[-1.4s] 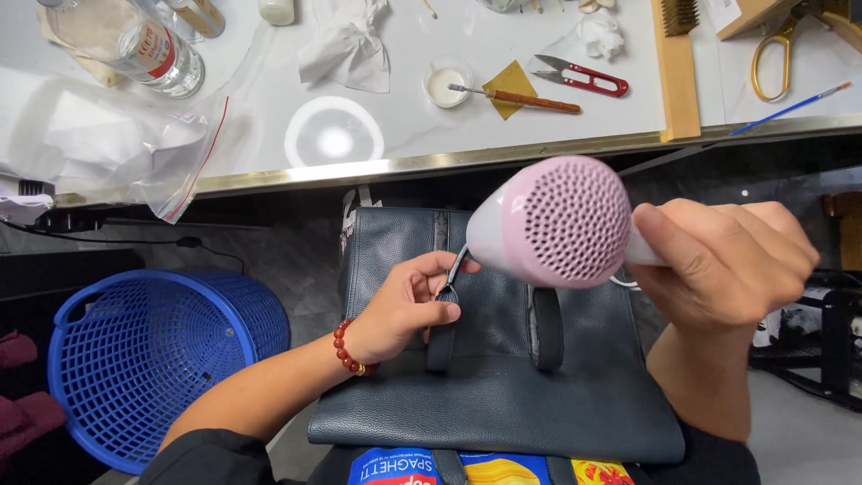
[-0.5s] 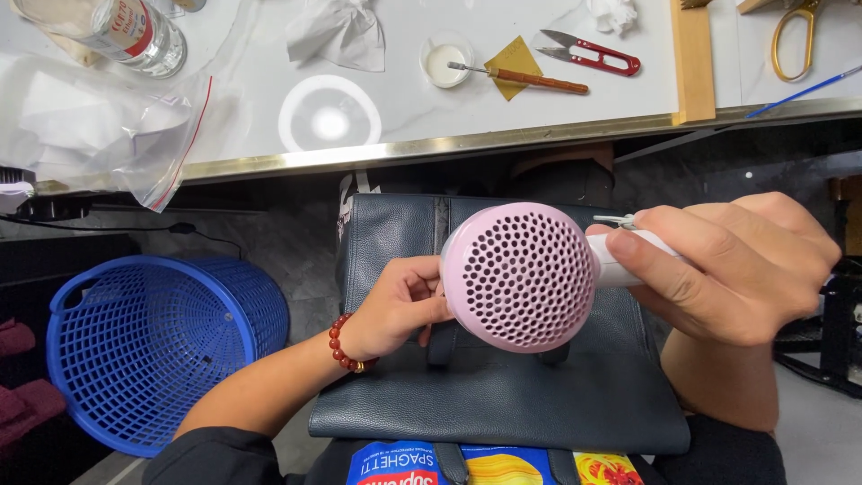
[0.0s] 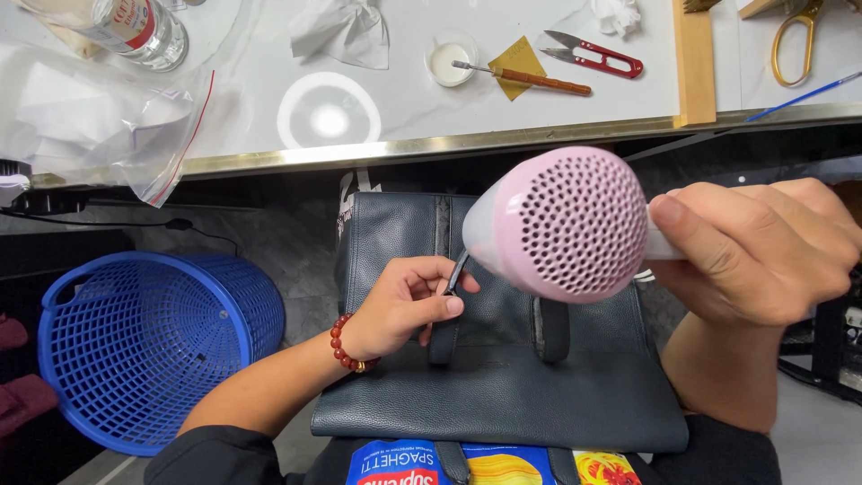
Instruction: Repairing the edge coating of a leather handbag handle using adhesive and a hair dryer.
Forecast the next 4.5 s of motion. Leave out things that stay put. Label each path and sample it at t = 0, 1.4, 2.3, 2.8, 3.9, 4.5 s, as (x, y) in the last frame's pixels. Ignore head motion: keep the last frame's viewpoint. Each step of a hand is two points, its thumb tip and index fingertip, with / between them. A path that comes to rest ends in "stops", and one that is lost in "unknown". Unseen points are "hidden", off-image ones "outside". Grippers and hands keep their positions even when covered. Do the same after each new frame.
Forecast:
pink and white hair dryer: (559, 226) (650, 190) (599, 205) (521, 268) (523, 294) (527, 289)
dark blue leather handbag: (496, 326) (490, 322) (492, 326) (490, 339) (477, 345) (481, 342)
left hand: (458, 304)/(473, 292) (447, 290)/(458, 285) (447, 287)/(458, 293) (449, 290)/(462, 292) (458, 302)/(467, 289) (458, 302)/(453, 298)
right hand: (622, 238)/(646, 198) (667, 232)/(721, 196) (638, 244)/(677, 191) (584, 241)/(615, 206) (577, 267)/(612, 223) (581, 261)/(610, 222)

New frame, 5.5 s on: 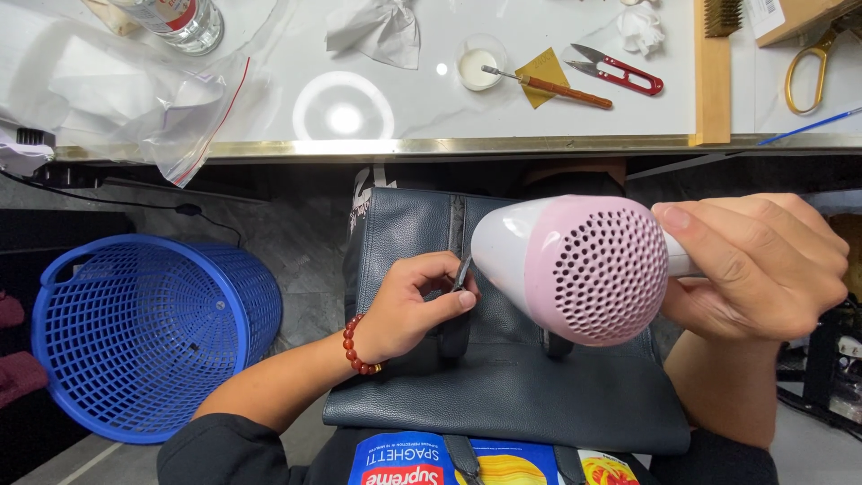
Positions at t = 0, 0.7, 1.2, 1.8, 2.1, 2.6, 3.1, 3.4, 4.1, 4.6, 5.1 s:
pink and white hair dryer: (576, 265) (539, 279) (562, 219) (617, 206) (611, 217) (644, 262) (628, 243) (669, 257) (675, 330) (656, 331) (636, 280)
dark blue leather handbag: (504, 323) (497, 345) (507, 323) (506, 324) (505, 323) (501, 320) (501, 317) (500, 315) (499, 318) (491, 318) (490, 317)
left hand: (470, 301)/(472, 296) (473, 301)/(471, 295) (471, 292)/(470, 293) (468, 294)/(474, 296) (469, 294)/(474, 297) (464, 289)/(471, 292) (463, 287)/(466, 296) (466, 288)/(467, 299) (458, 282)/(463, 297) (456, 277)/(461, 298) (456, 284)/(459, 301)
right hand: (623, 245)/(662, 210) (603, 260)/(628, 219) (631, 223)/(662, 183) (664, 224)/(716, 178) (666, 228)/(707, 188) (691, 250)/(727, 218) (682, 226)/(712, 197) (697, 256)/(740, 223) (701, 318)/(770, 272) (688, 325)/(727, 279) (672, 268)/(712, 230)

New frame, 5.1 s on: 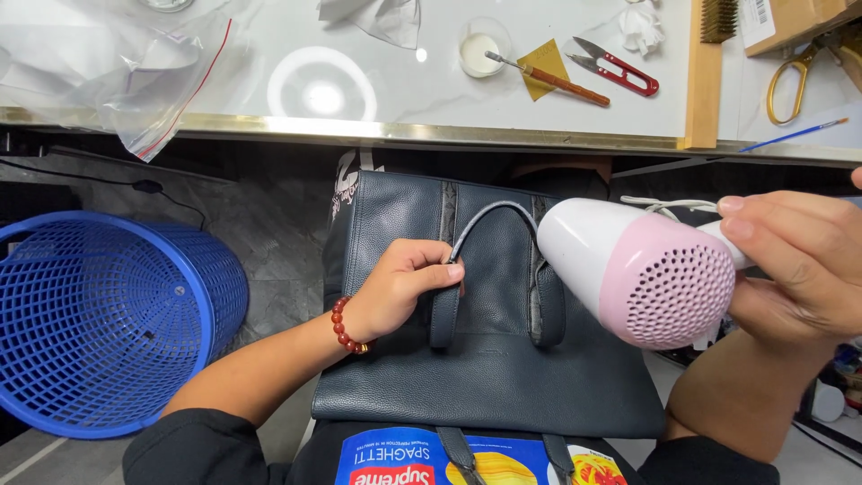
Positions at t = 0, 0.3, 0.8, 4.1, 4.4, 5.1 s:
pink and white hair dryer: (641, 272) (622, 232) (589, 188) (715, 376) (666, 349) (550, 333)
dark blue leather handbag: (490, 306) (491, 306) (492, 306) (450, 276) stops
left hand: (456, 271)/(458, 289) (457, 265)/(459, 289) (458, 269)/(459, 291) (465, 318)/(445, 316) (469, 315)/(444, 316) (465, 302)/(463, 299)
right hand: (676, 261)/(724, 224) (682, 224)/(707, 197) (670, 200)/(682, 169) (764, 351)/(785, 310) (682, 325)/(725, 297) (604, 305)/(630, 255)

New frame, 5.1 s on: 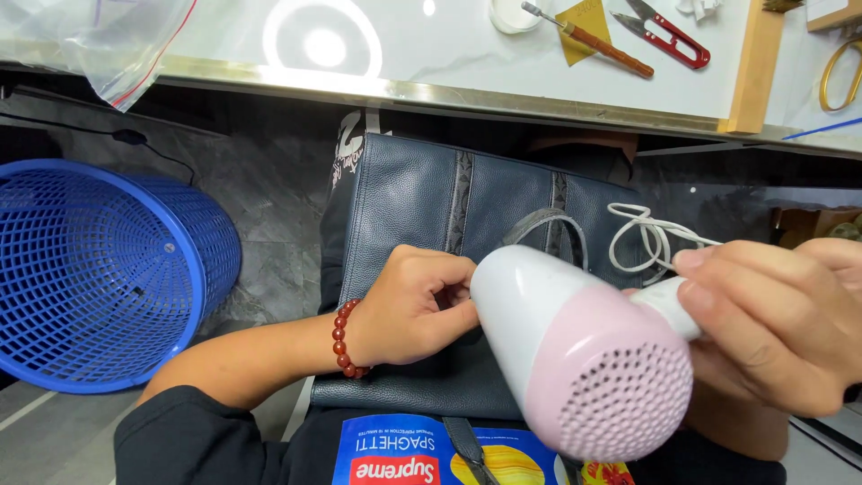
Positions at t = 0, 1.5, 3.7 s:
pink and white hair dryer: (586, 350) (721, 245) (731, 326)
dark blue leather handbag: (478, 276) (505, 286) (472, 240)
left hand: (488, 305)/(485, 300) (481, 279)/(465, 290) (560, 249)/(555, 248)
right hand: (647, 323)/(697, 276) (721, 243)/(774, 215) (720, 340)/(755, 257)

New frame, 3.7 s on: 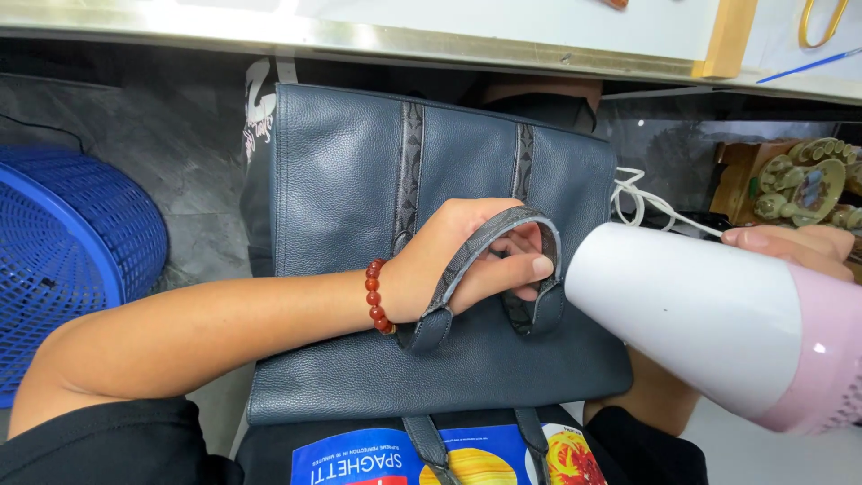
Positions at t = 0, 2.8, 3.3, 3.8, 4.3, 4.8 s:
pink and white hair dryer: (721, 323) hidden hidden (751, 194) (642, 302) (625, 299)
dark blue leather handbag: (444, 259) (537, 290) (535, 290) (528, 292) (509, 315) (509, 308)
left hand: (546, 268)/(539, 263) (541, 214)/(540, 197) (540, 228)/(537, 197) (542, 225)/(539, 197) (513, 207)/(538, 197) (506, 208)/(525, 188)

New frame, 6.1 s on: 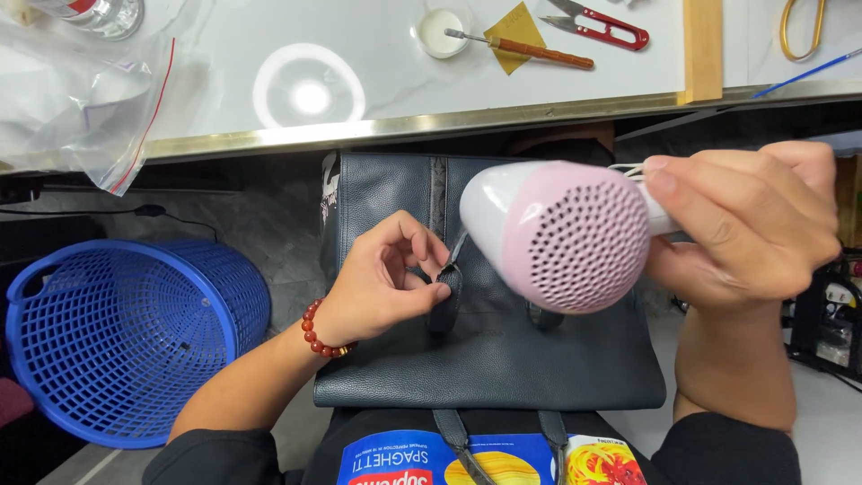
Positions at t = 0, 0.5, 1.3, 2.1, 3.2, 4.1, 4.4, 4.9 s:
pink and white hair dryer: (560, 233) (652, 243) (653, 266) (604, 230) (515, 287) (666, 256) (659, 257) (620, 246)
dark blue leather handbag: (488, 286) (484, 283) (481, 283) (477, 287) (449, 310) (476, 282) stops
left hand: (444, 291)/(424, 258) (441, 287)/(421, 254) (437, 282)/(417, 252) (438, 287)/(418, 259) (438, 276)/(420, 254) (422, 251)/(409, 236) stops
right hand: (618, 202)/(646, 176) (669, 225)/(719, 189) (683, 247)/(731, 208) (647, 209)/(681, 173) (585, 233)/(599, 214) (707, 270)/(766, 197) (696, 246)/(757, 195) (705, 221)/(711, 192)

